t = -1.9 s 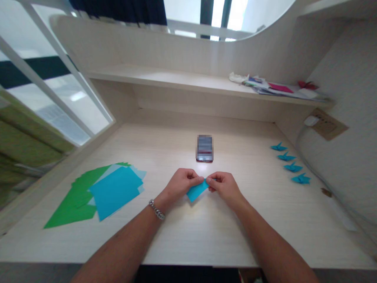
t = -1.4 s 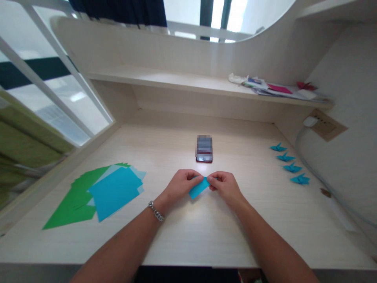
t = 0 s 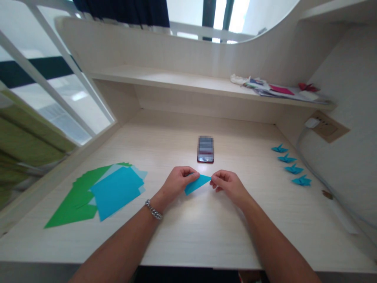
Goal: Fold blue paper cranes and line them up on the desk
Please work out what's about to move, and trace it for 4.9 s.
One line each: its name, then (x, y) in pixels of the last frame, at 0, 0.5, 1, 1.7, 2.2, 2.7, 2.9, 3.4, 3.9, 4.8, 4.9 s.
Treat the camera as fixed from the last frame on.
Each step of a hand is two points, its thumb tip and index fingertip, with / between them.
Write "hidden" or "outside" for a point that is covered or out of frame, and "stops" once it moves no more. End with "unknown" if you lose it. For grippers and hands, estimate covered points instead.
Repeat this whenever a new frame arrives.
folded blue origami paper: (197, 183) (198, 185) (198, 184) (202, 193) (197, 183) (200, 198) (206, 189) (202, 190) (203, 189) (207, 184) (205, 186)
left hand: (200, 174)/(199, 179) (202, 177)/(201, 182) (200, 177)/(200, 182) (205, 186)/(205, 191) (199, 176)/(198, 180) (200, 188)/(203, 192) (194, 183)/(196, 187) (204, 180)/(202, 186) (202, 178)/(199, 184) (204, 185)/(204, 186) (204, 184)/(206, 185)
right hand: (212, 177)/(212, 180) (210, 182)/(211, 186) (214, 176)/(212, 183) (208, 189)/(207, 191) (216, 178)/(215, 182) (211, 187)/(212, 190) (218, 180)/(220, 184) (215, 177)/(217, 183) (211, 182)/(213, 177) (213, 177)/(212, 179) (210, 180)/(211, 182)

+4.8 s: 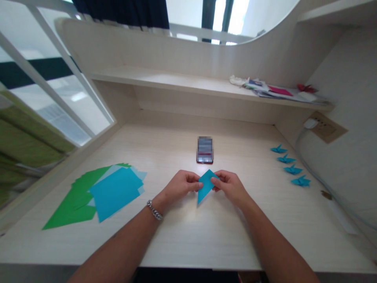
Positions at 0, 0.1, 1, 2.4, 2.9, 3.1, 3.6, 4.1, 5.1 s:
folded blue origami paper: (206, 185) (205, 186) (201, 186) (201, 192) (200, 191) (199, 192) (197, 191) (196, 189) (195, 192)
left hand: (203, 186)/(204, 187) (204, 184)/(205, 186) (200, 179)/(202, 177) (205, 184)/(206, 183) (205, 183)/(205, 181) (205, 184)/(205, 182) (204, 183)/(205, 182) (205, 181)/(205, 181) (204, 185)/(205, 185)
right hand: (213, 178)/(211, 179) (209, 181)/(210, 182) (214, 183)/(209, 177) (205, 187)/(203, 185) (206, 185)/(204, 184) (206, 185)/(205, 184) (207, 184)/(207, 181) stops

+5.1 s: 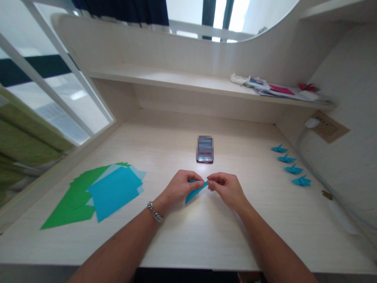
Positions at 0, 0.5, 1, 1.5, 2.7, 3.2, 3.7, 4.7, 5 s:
folded blue origami paper: (195, 192) (195, 193) (197, 191) (198, 189) (201, 185) (200, 185) (199, 190) (202, 188) (204, 189)
left hand: (204, 184)/(205, 185) (205, 185)/(205, 186) (204, 183)/(204, 184) (204, 181)/(199, 185) (205, 180)/(204, 177) (204, 176)/(204, 181) (206, 179)/(204, 185) stops
right hand: (208, 183)/(207, 180) (207, 183)/(206, 190) (207, 183)/(207, 188) (207, 184)/(207, 188) (208, 178)/(209, 184) (207, 179)/(207, 184) (205, 182)/(207, 187) (207, 183)/(206, 184) (209, 185)/(208, 187)

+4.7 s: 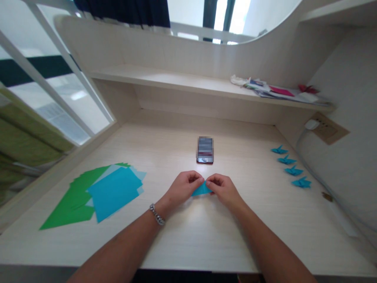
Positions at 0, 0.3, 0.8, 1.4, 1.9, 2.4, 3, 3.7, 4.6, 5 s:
folded blue origami paper: (202, 189) (204, 190) (195, 179) (204, 192) (206, 187) (205, 180) (206, 179) (209, 182) (209, 187) (210, 187)
left hand: (205, 180)/(204, 184) (206, 180)/(204, 185) (195, 170)/(194, 173) (202, 186)/(204, 188) (206, 185)/(207, 176) (209, 190)/(209, 175) (208, 187)/(207, 173) (206, 176)/(207, 177) (206, 182)/(206, 176) (207, 182)/(205, 175)
right hand: (206, 184)/(206, 185) (209, 186)/(208, 188) (216, 177)/(216, 180) (210, 181)/(211, 184) (213, 176)/(212, 183) (211, 176)/(209, 175) (210, 181)/(206, 177) (214, 183)/(205, 178) (209, 184)/(209, 174) (207, 184)/(210, 174)

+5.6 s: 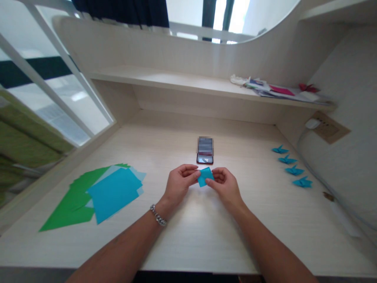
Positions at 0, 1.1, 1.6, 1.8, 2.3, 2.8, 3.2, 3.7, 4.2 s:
folded blue origami paper: (206, 177) (204, 177) (204, 179) (204, 179) (206, 184) (209, 184) (210, 181) (208, 176) (205, 171)
left hand: (201, 173)/(198, 168) (207, 181)/(205, 177) (207, 178)/(207, 177) (207, 178)/(207, 177) (210, 180)/(209, 181) (208, 177)/(208, 182) (213, 186)/(208, 188) (211, 184)/(209, 182) (209, 180)/(207, 177)
right hand: (207, 181)/(212, 173) (211, 178)/(210, 173) (210, 177)/(209, 173) (211, 177)/(210, 173) (208, 177)/(213, 176) (211, 176)/(218, 176) (214, 174)/(221, 174) (217, 169)/(216, 168) (207, 177)/(209, 183)

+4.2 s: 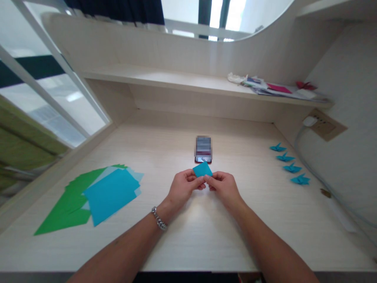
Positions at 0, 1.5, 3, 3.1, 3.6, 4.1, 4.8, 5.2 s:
folded blue origami paper: (203, 171) (205, 174) (204, 177) (203, 178) (205, 185) stops
left hand: (208, 179)/(206, 176) (204, 176)/(202, 184) (209, 184)/(205, 183) (209, 186)/(206, 184) (204, 179)/(204, 182) (202, 179)/(202, 178) (202, 184)/(202, 181) (200, 181)/(202, 178)

